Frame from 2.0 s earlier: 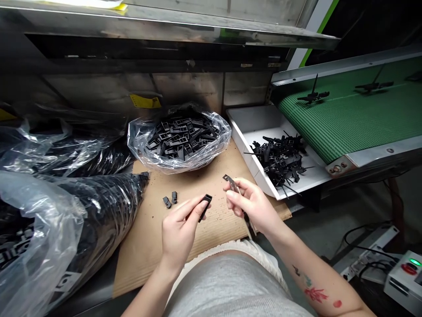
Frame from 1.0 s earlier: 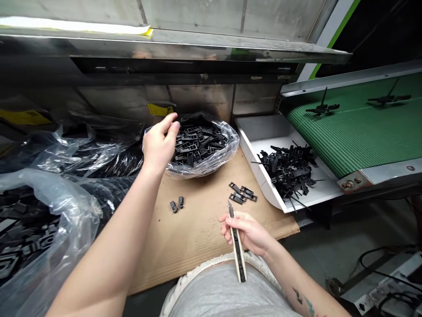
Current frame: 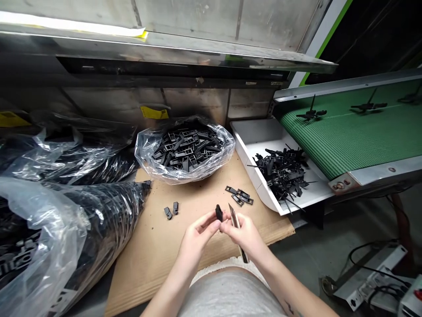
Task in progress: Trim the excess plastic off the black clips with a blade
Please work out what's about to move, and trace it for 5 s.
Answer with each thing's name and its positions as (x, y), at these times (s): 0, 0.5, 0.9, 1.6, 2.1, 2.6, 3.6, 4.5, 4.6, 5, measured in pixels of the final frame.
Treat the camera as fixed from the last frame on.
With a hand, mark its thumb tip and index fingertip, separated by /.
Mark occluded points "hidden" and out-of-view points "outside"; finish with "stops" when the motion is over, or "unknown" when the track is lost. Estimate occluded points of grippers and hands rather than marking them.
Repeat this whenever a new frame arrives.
utility knife: (238, 233) (253, 233) (254, 231) (250, 231) (256, 225) (241, 227) (245, 233) (274, 236) (274, 234) (277, 232)
black slotted plastic clip: (219, 214) (216, 221) (213, 223) (209, 224) (212, 226) (216, 232) (214, 232) (213, 230) stops
left hand: (221, 220)/(222, 212) (214, 230)/(217, 219) (212, 234)/(216, 225) (210, 233)/(213, 224) (211, 237)/(216, 229) (214, 236)/(218, 230) (209, 218)/(207, 221) (203, 224)/(208, 221) (204, 224)/(208, 223) (204, 225)/(209, 226)
right hand: (218, 223)/(218, 222) (237, 233)/(226, 219) (231, 229)/(224, 221) (225, 230)/(221, 230) (238, 209)/(233, 211) (219, 222)/(218, 224) (223, 227)/(226, 234) (243, 240)/(230, 231) (241, 240)/(229, 232) (238, 237)/(228, 233)

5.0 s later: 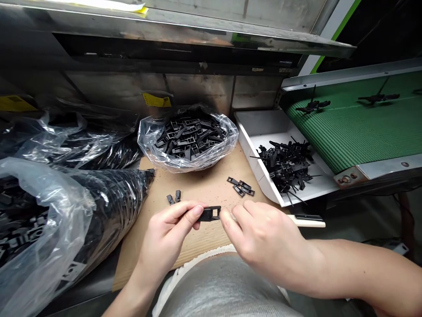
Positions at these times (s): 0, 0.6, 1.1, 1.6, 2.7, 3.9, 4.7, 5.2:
utility knife: (276, 219) (237, 212) (248, 219) (246, 215) (245, 215) (246, 233) (278, 120) (257, 120)
black slotted plastic clip: (209, 213) (209, 211) (201, 209) (205, 210) (207, 215) (212, 224) hidden hidden
black plastic sprue with molded parts: (313, 105) (313, 105) (313, 105) (313, 105) (313, 105) (313, 105) (313, 105) (265, 119)
left hand: (203, 210)/(208, 212) (200, 206)/(204, 206) (203, 205)/(209, 206) (203, 215)/(213, 214) (206, 211)/(212, 225) (211, 216)/(213, 235) (207, 145)/(201, 154) unknown
right hand: (236, 223)/(227, 219) (219, 210)/(220, 216) (223, 222)/(213, 206) (224, 212)/(216, 211) (230, 209)/(226, 224) (228, 228)/(221, 241) (264, 122)/(264, 130) (252, 111)/(253, 108)

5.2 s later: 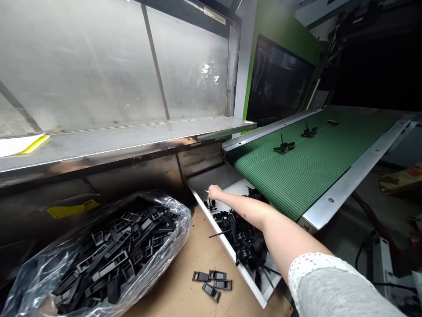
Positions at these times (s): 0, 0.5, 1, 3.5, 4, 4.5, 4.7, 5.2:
utility knife: (211, 191) (192, 276) outside hidden outside outside outside outside
black plastic sprue with molded parts: (211, 204) (180, 293) outside hidden hidden hidden hidden hidden
right hand: (203, 185)/(204, 180) (188, 283)/(185, 294) outside unknown

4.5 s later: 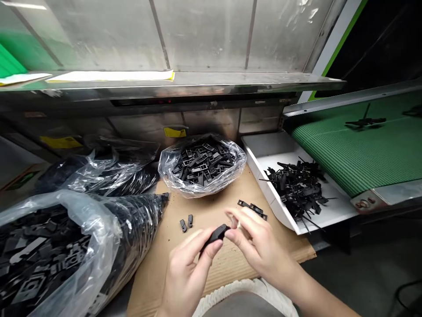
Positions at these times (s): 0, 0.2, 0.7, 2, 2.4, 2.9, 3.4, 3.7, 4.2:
utility knife: (249, 234) (268, 236) (265, 238) (246, 239) (273, 249) (273, 258) (290, 228) (265, 241) (259, 245)
black curved plastic clip: (216, 235) (218, 232) (221, 237) (222, 257) (222, 251) (225, 251) (223, 253) (226, 253) (229, 250)
left hand: (218, 243)/(224, 232) (215, 243)/(220, 227) (214, 248)/(220, 232) (223, 263)/(229, 251) (220, 262)/(227, 245) (219, 265)/(226, 247) (220, 266)/(226, 254) (229, 263)/(234, 251) (223, 255)/(228, 244)
right hand: (229, 232)/(221, 219) (245, 234)/(232, 224) (239, 240)/(230, 231) (229, 239)/(235, 263) (246, 245)/(234, 238) (247, 256)/(234, 251) (262, 215)/(254, 215) (242, 240)/(234, 241) (237, 240)/(242, 261)

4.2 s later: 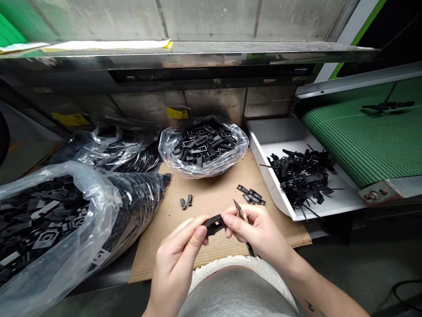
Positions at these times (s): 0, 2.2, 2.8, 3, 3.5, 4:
utility knife: (244, 223) (275, 228) (232, 229) (236, 223) (239, 230) (238, 238)
black curved plastic clip: (213, 225) (211, 208) (198, 216) (207, 220) (200, 226) (200, 234)
left hand: (206, 228)/(213, 219) (211, 214)/(210, 204) (199, 220)/(200, 215) (207, 226)/(207, 216) (208, 231)/(207, 220) (208, 240)/(207, 229)
right hand: (222, 217)/(225, 236) (265, 229)/(252, 212) (220, 227)/(208, 224) (213, 223)/(210, 218) (227, 224)/(215, 219) (223, 235)/(209, 230)

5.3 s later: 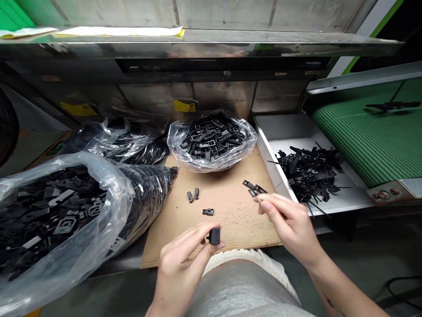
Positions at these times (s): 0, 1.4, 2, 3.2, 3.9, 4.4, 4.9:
utility knife: (280, 213) (253, 216) (254, 221) (252, 230) (254, 244) (249, 231) (253, 212)
black curved plastic clip: (214, 236) (212, 218) (214, 219) (216, 224) (213, 214) (221, 214) (225, 217)
left hand: (215, 239)/(219, 231) (218, 225)/(219, 212) (217, 223)/(222, 215) (219, 227)/(224, 220) (217, 221)/(218, 210) (227, 220)/(223, 209) (235, 225)/(233, 214)
right hand: (261, 203)/(252, 209) (240, 209)/(233, 214) (234, 220)/(227, 223) (232, 226)/(228, 242) (238, 228)/(222, 223) (238, 227)/(227, 227) (235, 214)/(228, 200)

